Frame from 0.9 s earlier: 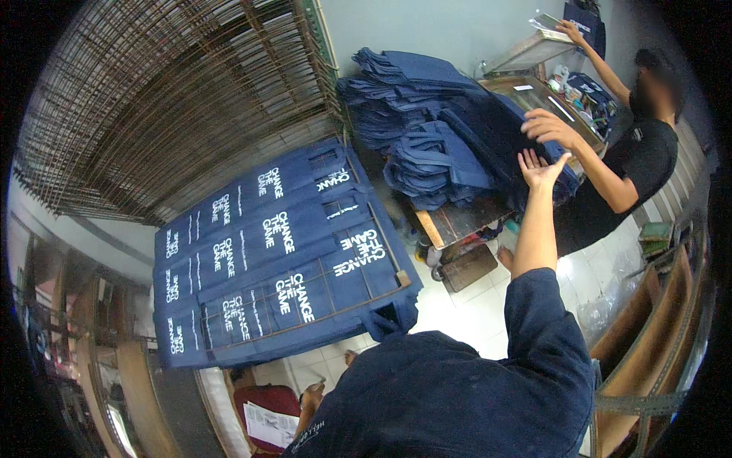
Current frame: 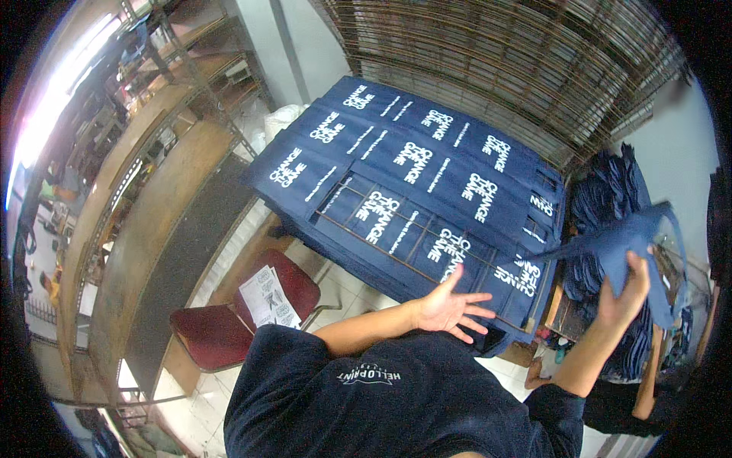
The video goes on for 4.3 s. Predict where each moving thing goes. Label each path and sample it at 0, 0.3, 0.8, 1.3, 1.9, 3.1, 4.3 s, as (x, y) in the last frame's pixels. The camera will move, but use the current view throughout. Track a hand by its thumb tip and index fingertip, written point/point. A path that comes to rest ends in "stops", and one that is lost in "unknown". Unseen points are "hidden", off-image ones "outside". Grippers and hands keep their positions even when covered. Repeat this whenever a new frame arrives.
navy tote bag with white lettering: (620, 246) (446, 200) (378, 207) stops
left hand: (457, 266)/(493, 301) (366, 230)/(393, 244) (322, 217)/(316, 209) (324, 224)/(312, 211) (320, 224)/(310, 211) (318, 223)/(304, 211) (352, 286)/(349, 280)
right hand: (627, 265)/(635, 246) (507, 227)/(513, 179) (421, 256)/(432, 253) (423, 260)/(425, 263) (450, 263)/(452, 273) (466, 271)/(479, 284) (471, 394)/(472, 398)

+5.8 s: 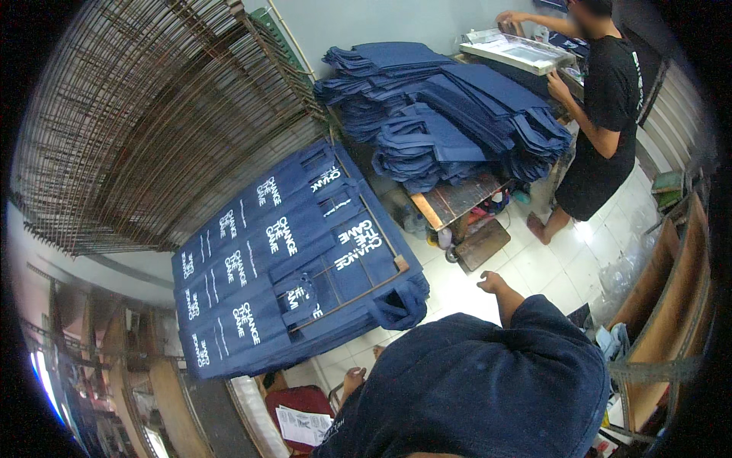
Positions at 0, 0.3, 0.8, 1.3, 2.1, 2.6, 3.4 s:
left hand: (365, 369)/(360, 369) (364, 367)/(358, 368) (368, 375)/(363, 372) (365, 375)/(363, 373) (371, 359)/(372, 355) (393, 373)/(424, 342) (402, 369)/(426, 349)

